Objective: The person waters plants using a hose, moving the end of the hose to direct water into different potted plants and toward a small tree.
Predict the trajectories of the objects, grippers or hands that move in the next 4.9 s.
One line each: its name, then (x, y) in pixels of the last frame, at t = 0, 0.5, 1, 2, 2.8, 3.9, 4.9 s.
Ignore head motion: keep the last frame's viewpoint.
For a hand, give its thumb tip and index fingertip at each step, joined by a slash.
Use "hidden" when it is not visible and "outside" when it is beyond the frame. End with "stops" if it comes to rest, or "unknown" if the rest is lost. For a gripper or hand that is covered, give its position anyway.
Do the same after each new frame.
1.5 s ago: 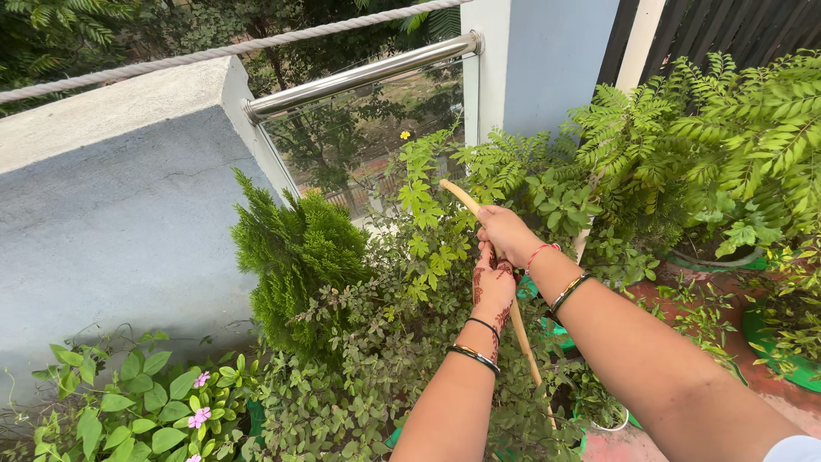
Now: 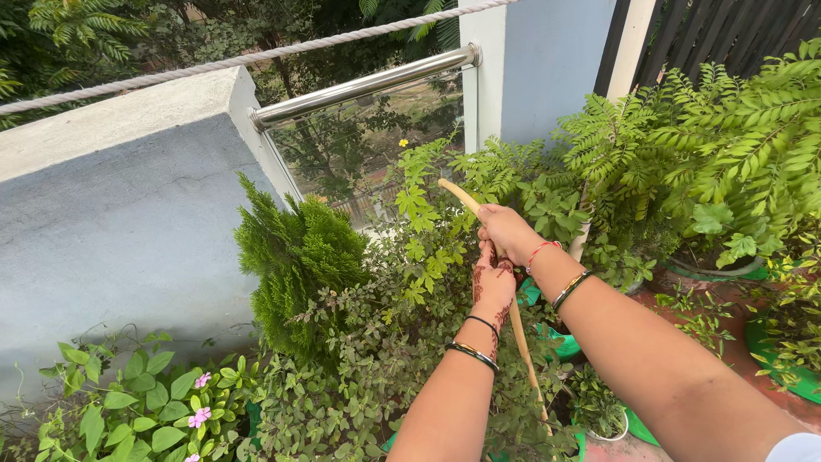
tan garden hose: (513, 305) (501, 318) (434, 356) (376, 376) (394, 380) (367, 318) (369, 316)
left hand: (508, 258)/(500, 235) (488, 272)/(474, 248) (409, 313)/(390, 294) (360, 331)/(353, 308) (378, 336)/(370, 313) (343, 274)/(334, 254) (346, 272)/(341, 255)
right hand: (482, 211)/(472, 215) (457, 225)/(449, 231) (368, 281)/(361, 284) (329, 293)/(327, 297) (358, 295)/(356, 296) (309, 239)/(311, 250) (308, 237)/(310, 247)

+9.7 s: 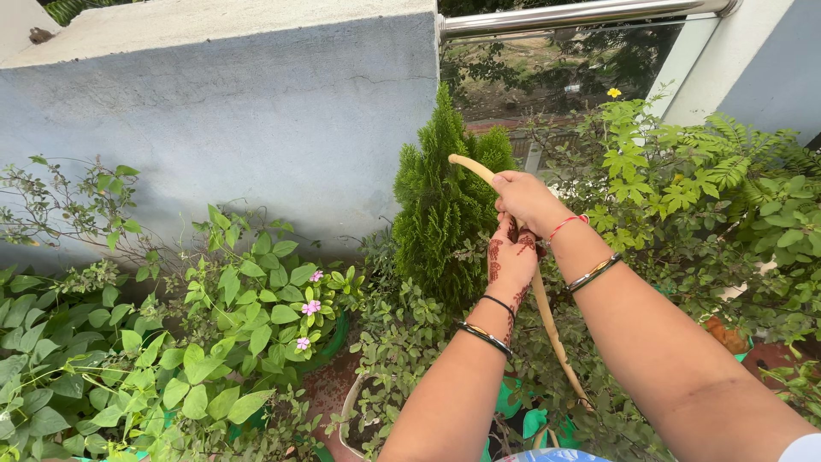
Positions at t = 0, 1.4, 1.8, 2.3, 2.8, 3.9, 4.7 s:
tan garden hose: (538, 282) (547, 292) (548, 295) (542, 289) (536, 285) (546, 289) (548, 290)
left hand: (531, 227)/(529, 209) (543, 236)/(535, 215) (543, 238)/(534, 217) (537, 234)/(527, 207) (532, 229)/(521, 202) (543, 235)/(536, 211) (545, 239)/(536, 215)
right hand: (496, 179)/(488, 184) (508, 187)/(501, 197) (508, 189)/(502, 194) (503, 182)/(492, 184) (497, 177)/(487, 175) (508, 186)/(499, 189) (509, 187)/(501, 189)

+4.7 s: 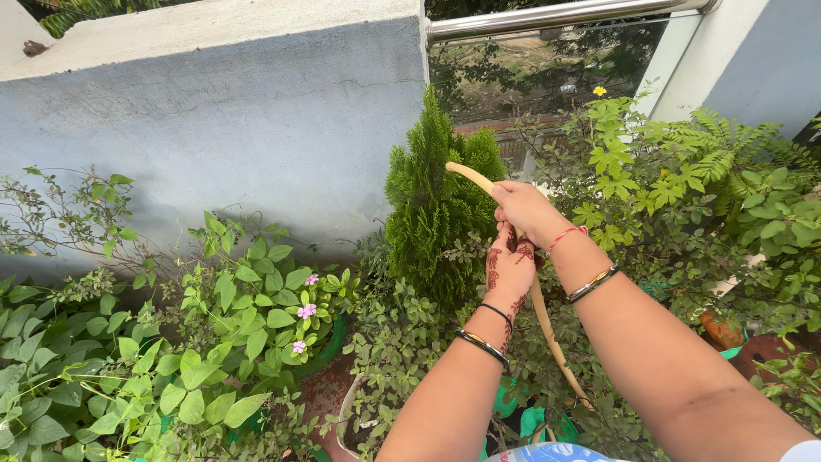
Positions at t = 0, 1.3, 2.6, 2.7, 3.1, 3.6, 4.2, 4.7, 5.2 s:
tan garden hose: (535, 289) (538, 314) (480, 451) outside outside outside stops
left hand: (530, 238)/(522, 214) (530, 263)/(520, 238) (432, 414)/(417, 396) (430, 428)/(416, 409) (425, 449)/(412, 432) (419, 444)/(399, 422) (419, 437)/(405, 422) (420, 442)/(393, 424) (417, 445)/(390, 425)
right hand: (494, 188)/(487, 191) (491, 211)/(482, 214) (371, 394)/(378, 404) (367, 405)/(372, 415) (366, 419)/(366, 418) (364, 416)/(368, 422) (363, 414)/(360, 414) (366, 416)/(364, 415) (360, 414)/(355, 411)

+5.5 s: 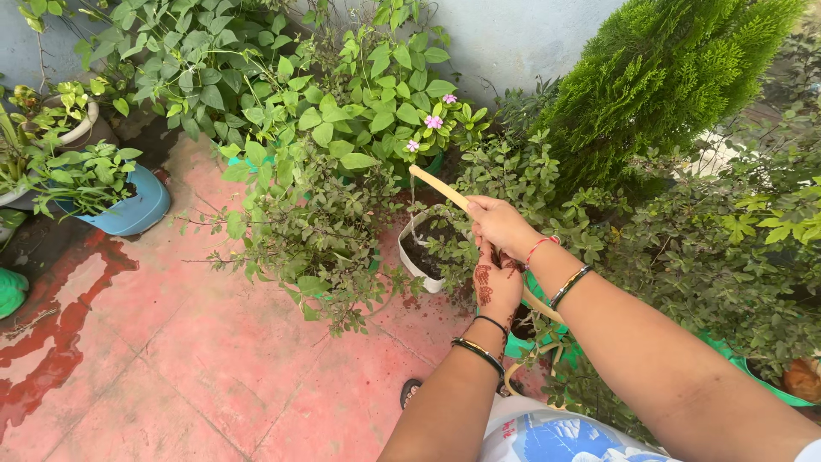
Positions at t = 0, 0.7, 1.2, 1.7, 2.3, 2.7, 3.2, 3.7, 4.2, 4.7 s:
left hand: (507, 248)/(494, 229) (514, 241)/(501, 221) (526, 244)/(507, 222) (524, 255)/(510, 233) (519, 252)/(505, 231) (519, 251)/(505, 230) (522, 245)/(507, 219) (519, 242)/(500, 213) (514, 237)/(504, 211) (513, 235)/(501, 210)
right hand: (468, 205)/(459, 202) (479, 195)/(469, 194) (492, 198)/(482, 197) (492, 207)/(484, 210) (482, 206)/(473, 205) (483, 202)/(474, 201) (488, 191)/(476, 189) (480, 190)/(469, 187) (479, 186)/(467, 187) (479, 181)/(466, 182)

